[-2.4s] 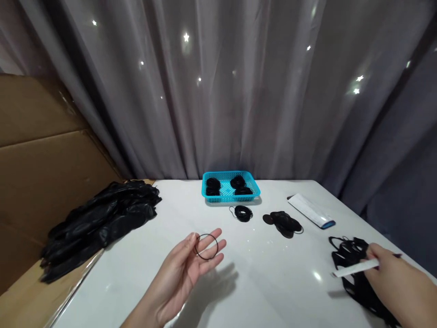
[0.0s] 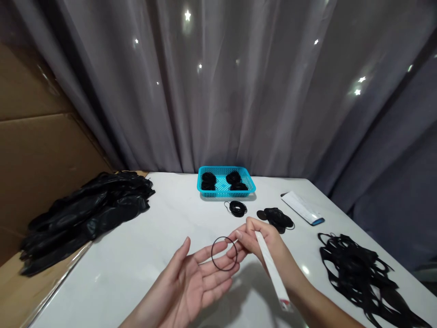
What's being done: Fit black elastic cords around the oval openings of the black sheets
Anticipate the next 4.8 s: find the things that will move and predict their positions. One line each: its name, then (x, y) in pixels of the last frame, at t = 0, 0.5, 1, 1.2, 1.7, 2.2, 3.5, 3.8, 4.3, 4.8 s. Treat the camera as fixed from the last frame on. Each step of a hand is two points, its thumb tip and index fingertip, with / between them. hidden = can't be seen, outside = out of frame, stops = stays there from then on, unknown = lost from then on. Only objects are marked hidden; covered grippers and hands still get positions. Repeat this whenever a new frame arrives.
thin black elastic ring: (224, 253) (221, 214) hidden hidden hidden hidden hidden hidden hidden hidden
white pen-shaped tool: (270, 266) (237, 224) (206, 185) (210, 187) (177, 248) (199, 257) hidden hidden (288, 229) (287, 232)
black sheet with oval rings: hidden hidden hidden (91, 239) (87, 245) (147, 254) (214, 272) (212, 267) (208, 264) (208, 266)
left hand: (194, 235)/(232, 241) (180, 248)/(185, 233) (118, 231)/(124, 228) (120, 229)/(120, 228) (126, 231)/(130, 236) (128, 290)/(141, 268) (139, 316)/(153, 295) (215, 278)/(225, 262) (250, 283)/(252, 246) (256, 306)/(251, 244)
right hand: (235, 229)/(250, 242) (222, 204)/(237, 209) (207, 180)/(210, 182) (211, 182)/(214, 184) (168, 239)/(165, 228) (193, 237)/(181, 234) (308, 292)/(299, 303) (287, 242)/(277, 244) (266, 225)/(271, 230) (264, 228)/(267, 233)

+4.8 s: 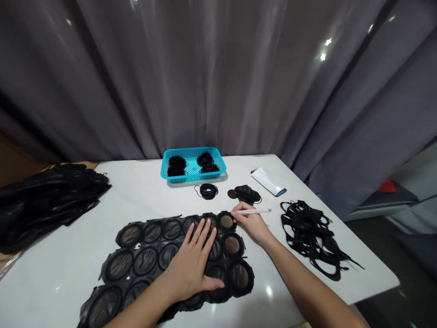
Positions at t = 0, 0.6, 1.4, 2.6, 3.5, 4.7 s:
white pen-shaped tool: (252, 211) (252, 213) (238, 228) (294, 282) (251, 231) (244, 209)
black sheet with oval rings: (176, 260) (179, 259) (179, 261) (182, 252) stops
left hand: (223, 286)/(219, 229) (189, 227)/(191, 212) (136, 232)/(133, 230) (104, 312)/(115, 304) (221, 267)/(232, 248) (227, 262)/(232, 235)
right hand: (231, 211)/(234, 215) (232, 212)/(235, 216) (232, 221)/(238, 220) (264, 261)/(271, 264) (234, 240)/(241, 242) (231, 216)/(235, 219)

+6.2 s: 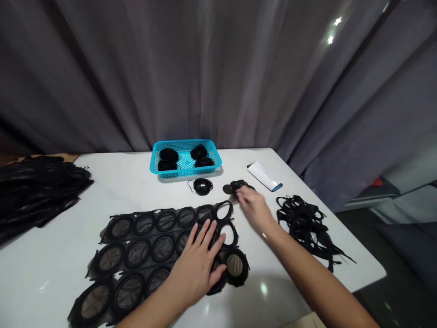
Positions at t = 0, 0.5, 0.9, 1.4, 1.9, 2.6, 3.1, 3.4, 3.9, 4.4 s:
white pen-shaped tool: (250, 232) (268, 270) (260, 265) (260, 265) (256, 271) (239, 272) (234, 272) (229, 322) (227, 238) (225, 237)
left hand: (223, 262)/(228, 234) (225, 313)/(238, 283) (222, 311)/(239, 282) (222, 312)/(239, 281) (222, 310)/(240, 283) outside/(214, 301) outside/(216, 297) (200, 327)/(215, 297) (200, 283)/(209, 256) (197, 287)/(209, 256)

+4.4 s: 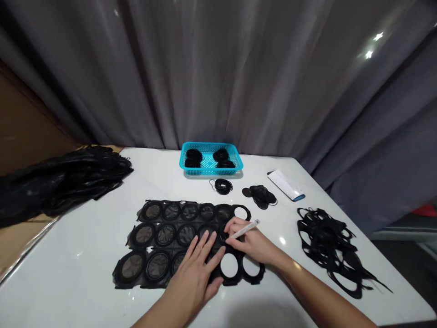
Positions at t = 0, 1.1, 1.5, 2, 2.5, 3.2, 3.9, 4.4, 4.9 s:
white pen-shaped tool: (243, 231) (238, 208) (237, 207) (288, 220) (352, 236) (219, 205) (217, 208) (229, 214) (223, 235)
left hand: (213, 274)/(226, 247) (217, 245)/(224, 224) (217, 245)/(224, 224) (217, 245)/(224, 224) (211, 245)/(211, 220) (203, 249)/(206, 227) (202, 250)/(206, 227) (200, 267)/(207, 242) (195, 278)/(209, 255)
right hand: (228, 238)/(233, 244) (225, 214)/(227, 219) (225, 215)/(230, 219) (232, 205)/(228, 209) (323, 229)/(328, 238) (206, 216)/(207, 215) (206, 219)/(206, 220) (218, 212)/(218, 217) (209, 242)/(212, 248)

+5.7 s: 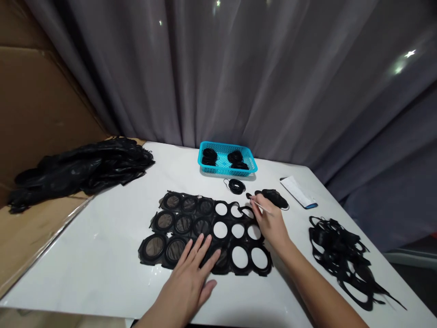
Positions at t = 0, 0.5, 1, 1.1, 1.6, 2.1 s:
white pen-shaped tool: (238, 244) (238, 255) (238, 253) (237, 254) (257, 221) (215, 252)
left hand: (209, 274)/(222, 253) (206, 294)/(222, 271) (208, 295)/(223, 272) (207, 296)/(222, 272) (205, 299)/(220, 274) (192, 302)/(198, 274)

